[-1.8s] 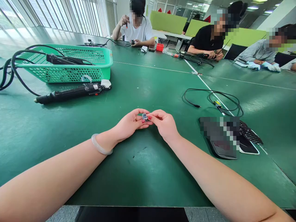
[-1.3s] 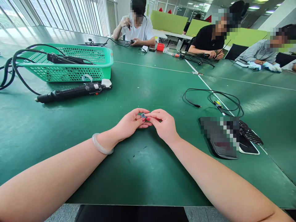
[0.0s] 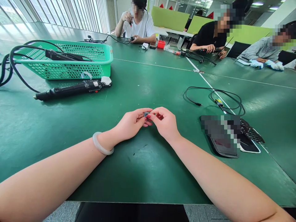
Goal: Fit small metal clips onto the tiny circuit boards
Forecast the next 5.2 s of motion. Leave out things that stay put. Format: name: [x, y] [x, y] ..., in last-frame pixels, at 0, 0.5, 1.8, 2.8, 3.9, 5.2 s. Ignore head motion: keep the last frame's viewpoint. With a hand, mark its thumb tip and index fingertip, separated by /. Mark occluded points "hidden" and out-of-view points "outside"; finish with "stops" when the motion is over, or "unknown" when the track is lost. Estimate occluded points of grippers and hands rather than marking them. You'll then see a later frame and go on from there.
tiny blue circuit board: [146, 114] [132, 106] [146, 119] [136, 106] [139, 108] [136, 107]
left hand: [149, 118]/[153, 111] [135, 108]/[137, 102] [149, 124]/[150, 120] [137, 107]/[140, 103] [141, 109]/[144, 105] [139, 109]/[141, 104]
right hand: [148, 114]/[149, 117] [144, 121]/[141, 119] [152, 117]/[147, 122] [139, 123]/[138, 123] [147, 114]/[144, 119] [134, 128]/[133, 130]

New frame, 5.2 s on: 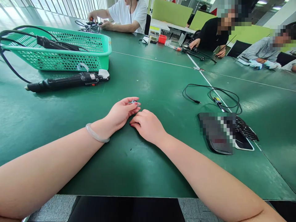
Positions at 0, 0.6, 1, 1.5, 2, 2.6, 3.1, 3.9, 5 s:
tiny blue circuit board: [135, 102] [139, 106] [140, 107] [141, 108] [141, 108] [140, 107] [140, 107] [141, 108] [144, 110]
small rectangular metal clip: [144, 119] [144, 119] [144, 119] [144, 119] [144, 119] [144, 119] [145, 116] [147, 113] [146, 111]
tiny black plastic piece: [131, 125] [142, 108] hidden hidden hidden hidden hidden hidden hidden
left hand: [137, 104]/[139, 99] [142, 107]/[142, 103] [145, 109]/[143, 105] [145, 109]/[144, 105] [146, 110]/[146, 107] [142, 108]/[143, 103] [142, 108]/[143, 103] [144, 111]/[144, 104] [146, 114]/[147, 107]
right hand: [132, 123]/[131, 125] [145, 109]/[141, 110] [147, 107]/[143, 109] [147, 108]/[144, 109] [146, 108]/[145, 111] [146, 115]/[145, 114] [147, 115]/[144, 118] [152, 112]/[150, 115] [148, 112]/[146, 106]

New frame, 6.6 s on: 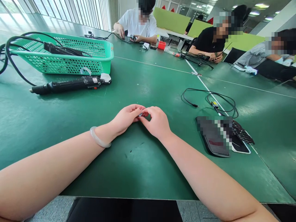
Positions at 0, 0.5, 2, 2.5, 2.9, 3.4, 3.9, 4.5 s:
tiny blue circuit board: [141, 114] [132, 110] [63, 111] hidden hidden hidden hidden hidden
left hand: [144, 108]/[146, 111] [138, 113]/[140, 111] [70, 112]/[70, 108] [72, 113]/[69, 112] [71, 111]/[67, 110] [74, 116]/[70, 114] unknown
right hand: [140, 116]/[140, 115] [145, 109]/[144, 106] [149, 107]/[146, 107] [149, 109]/[146, 107] [149, 109]/[145, 107] [147, 111]/[144, 109] [147, 111]/[144, 109] [145, 115]/[142, 113]

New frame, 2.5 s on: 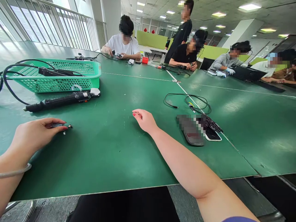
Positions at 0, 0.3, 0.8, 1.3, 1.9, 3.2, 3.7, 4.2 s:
tiny blue circuit board: hidden hidden [67, 126] hidden hidden [124, 113] [125, 115] [128, 117]
right hand: [135, 114]/[132, 113] [134, 115]/[132, 113] [133, 116]/[131, 115] [133, 116]/[131, 115] [131, 120]/[129, 119] [130, 125]/[128, 125] [132, 120]/[130, 121] [132, 119]/[128, 119]

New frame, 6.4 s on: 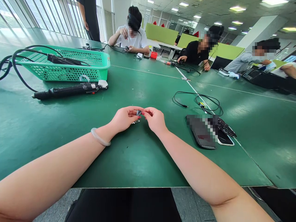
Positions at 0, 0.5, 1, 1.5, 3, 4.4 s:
tiny blue circuit board: [139, 113] [139, 112] [134, 108] [133, 108] [134, 110] [134, 111]
tiny bent metal clip: [134, 123] [134, 123] [134, 123] [134, 123] [134, 123] [140, 117]
left hand: [141, 118]/[144, 111] [142, 116]/[142, 111] [135, 109]/[136, 105] [135, 110]/[135, 106] [136, 115]/[137, 107] [139, 115]/[134, 109]
right hand: [143, 112]/[141, 113] [142, 112]/[141, 114] [141, 115]/[138, 115] [141, 117]/[139, 116] [137, 120]/[136, 124] [144, 116]/[141, 115]

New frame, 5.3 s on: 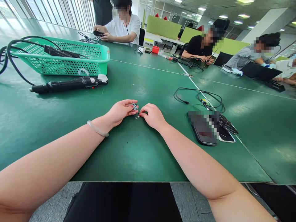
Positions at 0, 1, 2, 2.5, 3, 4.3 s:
tiny blue circuit board: [135, 107] [138, 113] [138, 114] [138, 114] [135, 107] [136, 107]
left hand: [134, 106]/[138, 103] [142, 111]/[142, 113] [142, 110]/[142, 113] [142, 111]/[141, 111] [135, 105]/[135, 104] [135, 105]/[135, 105]

